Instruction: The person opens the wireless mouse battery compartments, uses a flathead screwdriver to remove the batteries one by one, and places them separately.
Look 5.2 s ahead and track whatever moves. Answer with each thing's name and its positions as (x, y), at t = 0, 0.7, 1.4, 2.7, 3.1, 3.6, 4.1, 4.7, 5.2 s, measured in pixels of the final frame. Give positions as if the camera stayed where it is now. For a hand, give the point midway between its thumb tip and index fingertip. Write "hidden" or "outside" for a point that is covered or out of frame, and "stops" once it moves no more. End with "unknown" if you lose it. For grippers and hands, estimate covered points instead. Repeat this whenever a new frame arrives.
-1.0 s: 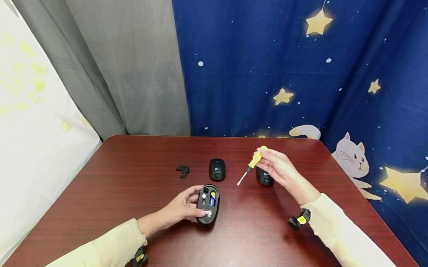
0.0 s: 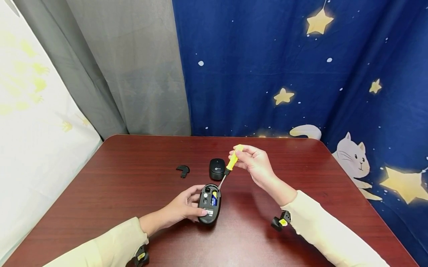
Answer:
yellow-handled flathead screwdriver: (229, 168) (224, 172) (220, 178) (225, 170) stops
right hand: (230, 151) (221, 158) (215, 171) (222, 153) (222, 155) (224, 158) (226, 156) stops

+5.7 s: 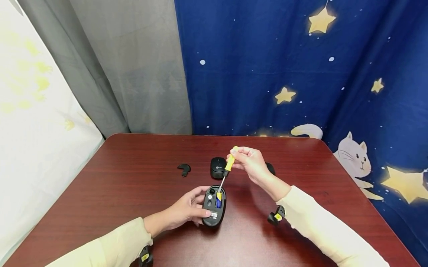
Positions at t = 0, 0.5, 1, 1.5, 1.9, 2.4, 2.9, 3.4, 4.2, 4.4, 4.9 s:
yellow-handled flathead screwdriver: (227, 170) (228, 168) (228, 165) (234, 160) (246, 156) (262, 154) (275, 156) (286, 160) (293, 167) (292, 169) (293, 171)
right hand: (226, 152) (227, 151) (229, 149) (235, 143) (246, 136) (261, 136) (275, 140) (287, 146) (293, 154) (292, 156) (292, 160)

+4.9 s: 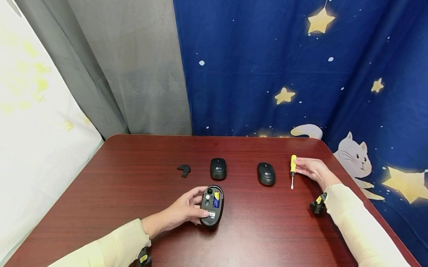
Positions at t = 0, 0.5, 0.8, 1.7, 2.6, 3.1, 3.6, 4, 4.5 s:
right hand: (292, 160) (289, 161) (288, 161) (287, 162) (289, 163) (294, 160) (293, 153) (278, 152) (255, 155)

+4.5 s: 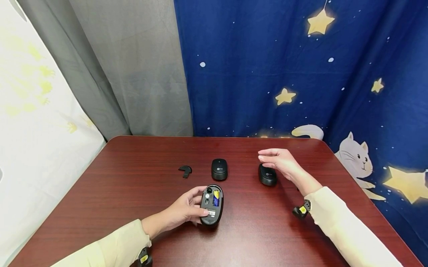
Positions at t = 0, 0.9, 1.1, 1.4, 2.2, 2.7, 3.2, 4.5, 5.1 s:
blue and yellow battery: (216, 199) (217, 200) (217, 200) (217, 200) (216, 202) (216, 203) (216, 202) (215, 185) (213, 171)
right hand: (256, 156) (221, 182) (218, 185) (215, 191) (213, 198) (213, 199) (212, 199) (213, 181) (209, 165)

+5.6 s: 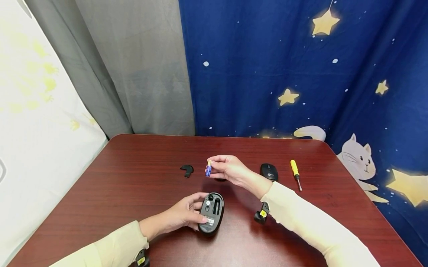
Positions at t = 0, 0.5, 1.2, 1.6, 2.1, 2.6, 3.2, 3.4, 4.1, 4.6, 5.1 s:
gray and black wireless mouse: (211, 214) (210, 216) (208, 218) (207, 218) (204, 218) (198, 218) (177, 198) (171, 190) (158, 172) (162, 177) (162, 182)
blue and yellow battery: (209, 169) (197, 170) (188, 180) (187, 182) (186, 185) stops
left hand: (207, 210) (206, 211) (204, 214) (203, 214) (199, 214) (193, 214) (171, 192) (164, 185) (155, 171) (158, 178) (159, 186)
right hand: (204, 163) (193, 167) (183, 177) (182, 179) (181, 181) (179, 185) (182, 186) stops

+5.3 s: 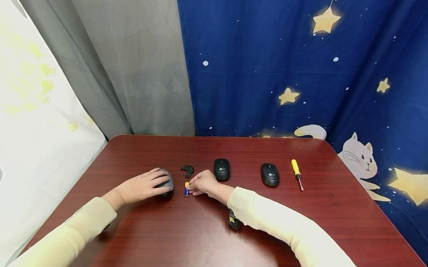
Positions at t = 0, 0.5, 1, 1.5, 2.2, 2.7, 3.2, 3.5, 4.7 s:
left hand: (160, 189) (160, 190) (158, 190) (156, 191) (156, 192) (156, 193) (154, 193) (152, 190) (180, 173)
right hand: (183, 187) (183, 187) (183, 187) (183, 188) (183, 188) (183, 187) (183, 187) (184, 186) (203, 168)

